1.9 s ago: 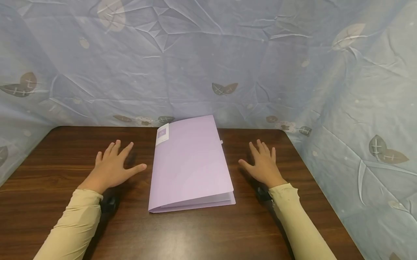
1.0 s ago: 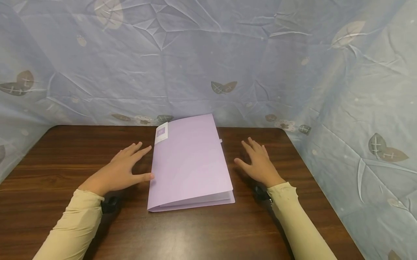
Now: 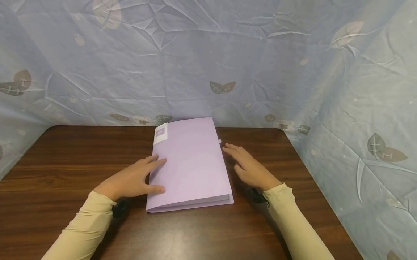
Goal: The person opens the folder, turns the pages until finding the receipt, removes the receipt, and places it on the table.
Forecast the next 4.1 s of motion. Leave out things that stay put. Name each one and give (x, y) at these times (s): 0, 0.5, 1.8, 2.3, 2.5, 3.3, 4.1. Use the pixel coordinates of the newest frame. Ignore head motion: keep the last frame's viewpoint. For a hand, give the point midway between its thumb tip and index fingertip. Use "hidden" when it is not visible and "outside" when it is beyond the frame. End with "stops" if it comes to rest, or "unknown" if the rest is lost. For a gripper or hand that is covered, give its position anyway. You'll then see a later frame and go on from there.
left hand: (165, 173) (170, 174) (187, 187) (189, 185) (190, 185) (211, 185) (215, 185)
right hand: (229, 155) (211, 177) (220, 174) stops

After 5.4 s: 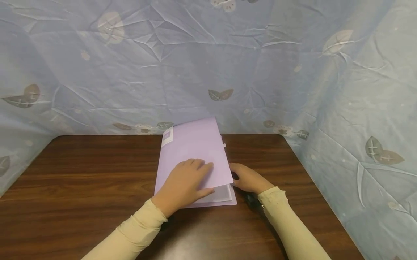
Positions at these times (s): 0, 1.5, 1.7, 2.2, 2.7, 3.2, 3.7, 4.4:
lavender folder: (194, 163) (186, 169) (185, 170) (168, 169) (158, 169) stops
left hand: (213, 178) (172, 179) (166, 180) (155, 177) (139, 187) (134, 174) (136, 177) (137, 178)

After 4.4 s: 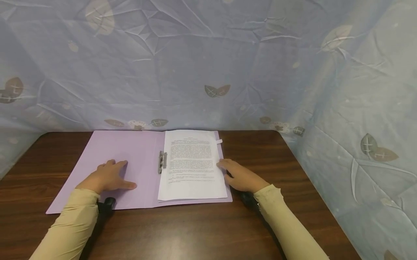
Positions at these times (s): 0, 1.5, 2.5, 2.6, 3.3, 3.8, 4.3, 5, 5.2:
lavender folder: (152, 168) (164, 171) (177, 172) stops
white printed top page: (192, 164) (192, 164) (192, 164) (192, 164) (192, 164) (192, 164) (192, 164) (192, 164) (205, 165)
left hand: (130, 174) (141, 179) stops
right hand: (220, 169) (231, 178) (242, 180) (242, 180) (240, 162) (232, 143) stops

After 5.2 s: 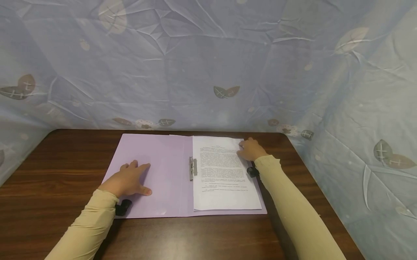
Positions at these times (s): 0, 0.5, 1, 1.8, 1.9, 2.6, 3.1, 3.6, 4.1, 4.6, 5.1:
white printed top page: (223, 172) (225, 173) (226, 173) (226, 174) (227, 173) (232, 171) (233, 172) (235, 170) (237, 170) stops
right hand: (239, 148) (238, 148) (240, 142) (246, 161) (246, 161) (249, 164) (249, 162) (250, 162) (253, 164) (255, 165) (256, 165)

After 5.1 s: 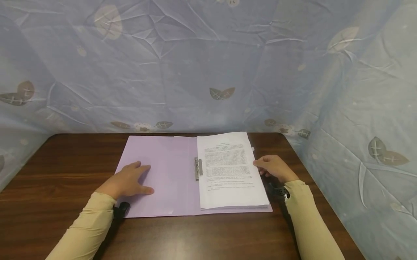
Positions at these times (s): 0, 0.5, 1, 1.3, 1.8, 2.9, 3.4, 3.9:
white printed top page: (230, 170) (230, 167) (228, 163) (221, 163) (206, 166) (177, 164) (177, 169) (176, 169)
right hand: (254, 164) (253, 156) (244, 148) (230, 144) (197, 143) (160, 160) (159, 162) (191, 155)

